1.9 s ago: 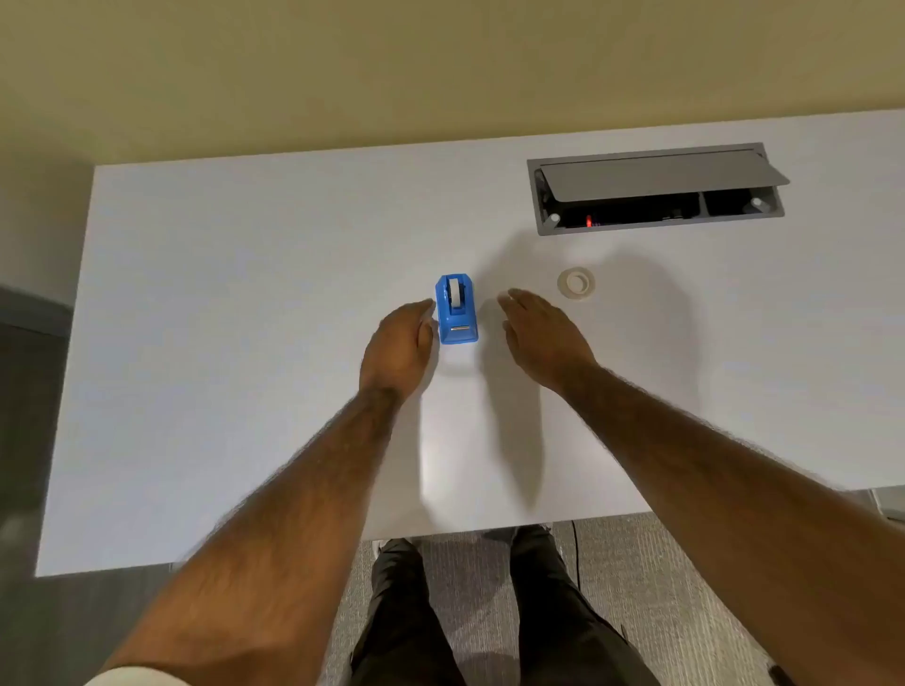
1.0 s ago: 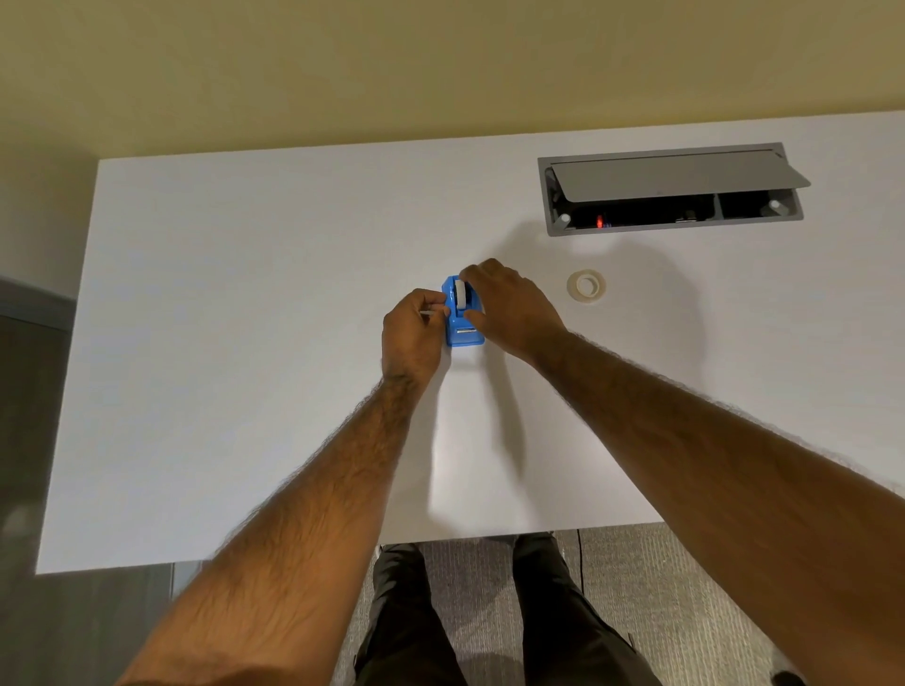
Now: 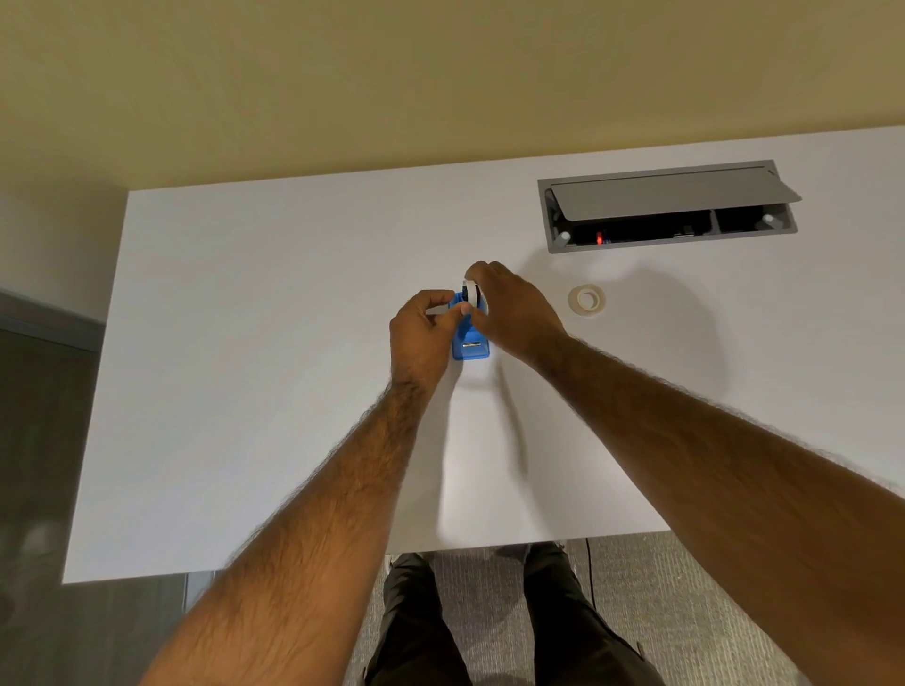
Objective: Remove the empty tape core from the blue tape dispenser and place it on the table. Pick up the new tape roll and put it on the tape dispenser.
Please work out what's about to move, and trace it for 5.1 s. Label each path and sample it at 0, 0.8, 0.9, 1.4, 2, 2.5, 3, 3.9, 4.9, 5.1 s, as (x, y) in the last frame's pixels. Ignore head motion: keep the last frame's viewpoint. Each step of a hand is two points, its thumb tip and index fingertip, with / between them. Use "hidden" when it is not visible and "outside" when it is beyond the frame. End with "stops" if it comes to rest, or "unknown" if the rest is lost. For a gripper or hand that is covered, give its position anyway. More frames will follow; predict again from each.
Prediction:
empty white tape core: (471, 293) (467, 283) (464, 281) (449, 254) (465, 256) stops
full roll of clear tape: (587, 300) (587, 300) (587, 300) (587, 300) (587, 300) (587, 300) (587, 300) (554, 294) (471, 281) (471, 285)
black tape spindle: (471, 294) (475, 282) (477, 282) (480, 292) (493, 301) (477, 284) (471, 284) (453, 288) (463, 279) (464, 283)
left hand: (464, 302)/(455, 296) (467, 293)/(461, 298) (466, 293)/(463, 298) (460, 260)/(445, 237) (467, 271)/(454, 241) (463, 290)/(472, 271) (463, 293)/(467, 281) (446, 299)/(448, 282) (458, 290)/(461, 272) (460, 291)/(465, 277)
right hand: (472, 308)/(474, 285) (481, 286)/(476, 276) (479, 286)/(475, 277) (481, 297)/(481, 289) (495, 308)/(494, 300) (480, 287)/(478, 281) (507, 289)/(500, 271) (543, 309)/(547, 281) (474, 289)/(473, 278) (474, 289)/(472, 277)

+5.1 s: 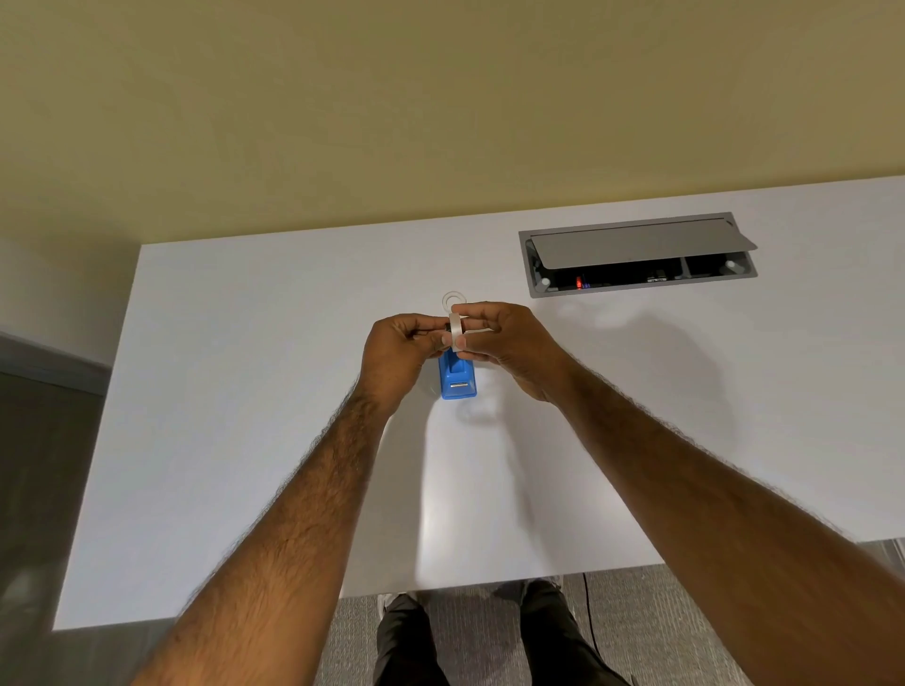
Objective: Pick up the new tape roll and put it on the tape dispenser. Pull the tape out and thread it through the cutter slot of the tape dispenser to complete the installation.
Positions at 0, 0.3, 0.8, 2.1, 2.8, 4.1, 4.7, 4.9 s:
full roll of clear tape: (455, 331) (458, 336) (454, 334) (458, 338) (455, 342) stops
black tape spindle: (448, 330) (451, 333) (447, 331) hidden (451, 345) stops
left hand: (445, 337)/(449, 325) (444, 346)/(451, 335) (441, 342)/(448, 332) (436, 356)/(435, 345) (440, 360)/(435, 345) (459, 359)/(443, 337) stops
right hand: (457, 336)/(456, 325) (459, 347)/(455, 319) (457, 340)/(453, 322) (455, 354)/(453, 323) (450, 357)/(454, 331) (469, 357)/(468, 340) (456, 349)/(461, 331) (452, 348)/(459, 332)

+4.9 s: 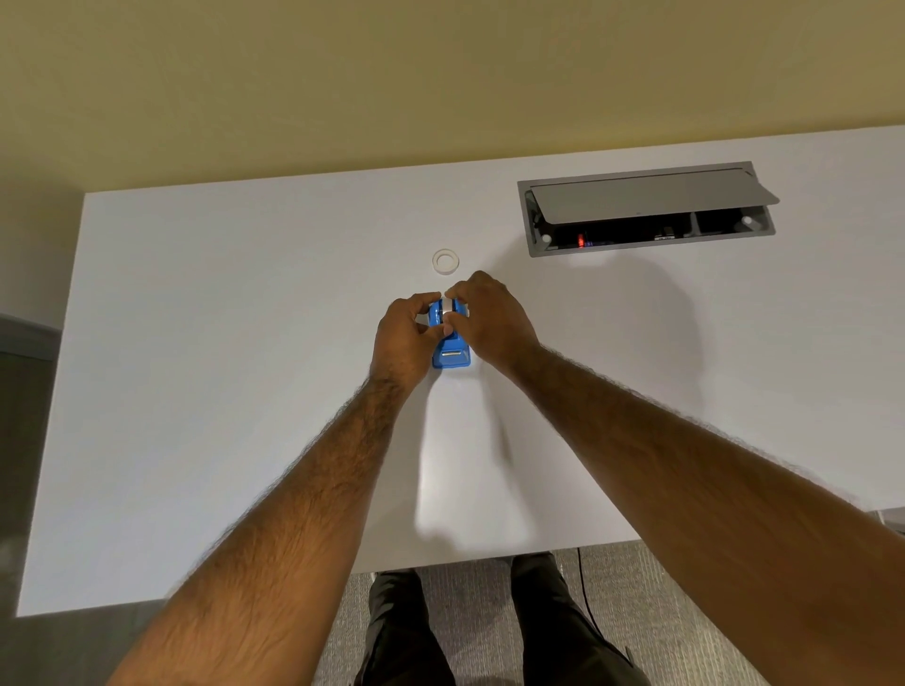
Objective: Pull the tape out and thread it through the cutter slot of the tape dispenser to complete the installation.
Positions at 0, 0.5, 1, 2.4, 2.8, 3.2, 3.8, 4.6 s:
right hand: (445, 312)/(453, 294) (454, 293)/(458, 302) (452, 300)/(458, 308) (456, 297)/(462, 306) stops

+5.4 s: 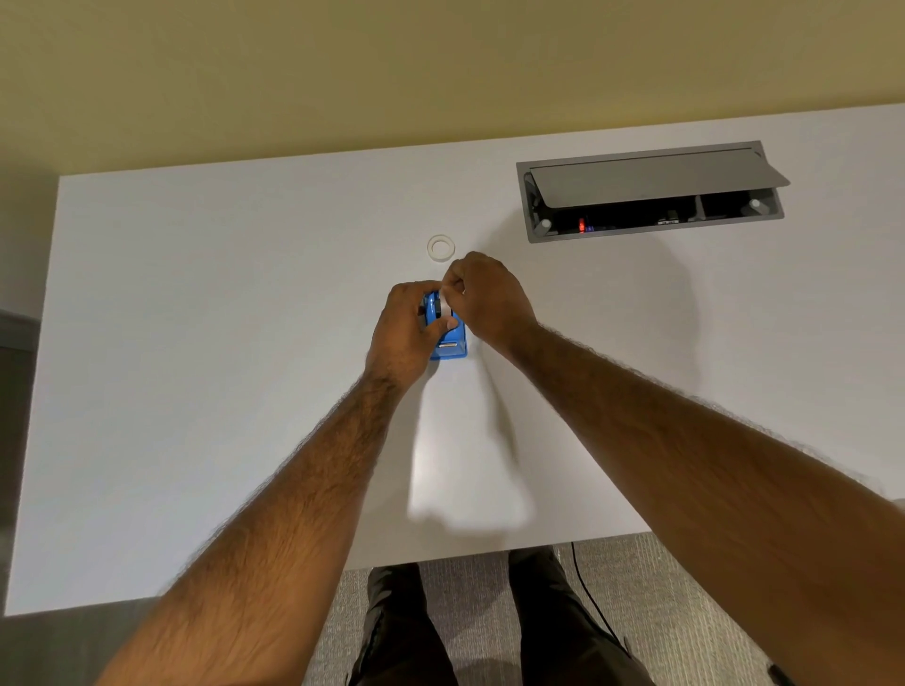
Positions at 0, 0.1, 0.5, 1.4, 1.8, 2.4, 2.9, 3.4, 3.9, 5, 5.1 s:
left hand: (452, 318)/(437, 290) (451, 320)/(436, 291) (447, 323)/(435, 292) (447, 324)/(435, 294) (450, 323)/(437, 299) (447, 327)/(435, 295) (446, 322)/(438, 291) (415, 305)/(433, 289) (439, 299)/(434, 288) stops
right hand: (446, 281)/(452, 285) (445, 278)/(453, 284) (450, 293)/(449, 294) (448, 286)/(450, 293) (440, 294)/(448, 292) (454, 282)/(449, 287) (448, 283)/(451, 294) (453, 305)/(457, 317) (459, 348)/(463, 334) (443, 311)/(443, 327) (444, 313)/(444, 327)

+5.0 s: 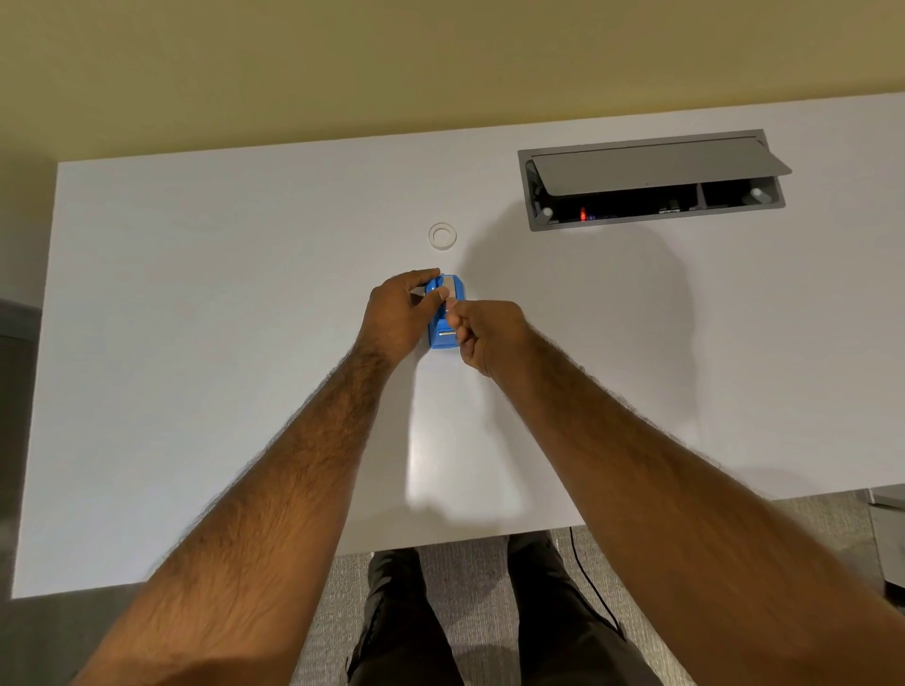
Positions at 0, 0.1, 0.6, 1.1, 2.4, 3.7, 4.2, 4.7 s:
left hand: (441, 288)/(435, 274) (440, 288)/(436, 274) (425, 290)/(436, 277) (433, 330)/(427, 269) (455, 342)/(431, 277) stops
right hand: (445, 298)/(444, 314) (446, 300)/(445, 315) (447, 313)/(445, 317) (450, 319)/(447, 321) (452, 339)/(448, 340) (454, 340)/(457, 350) (450, 318)/(450, 350) (453, 332)/(458, 351)

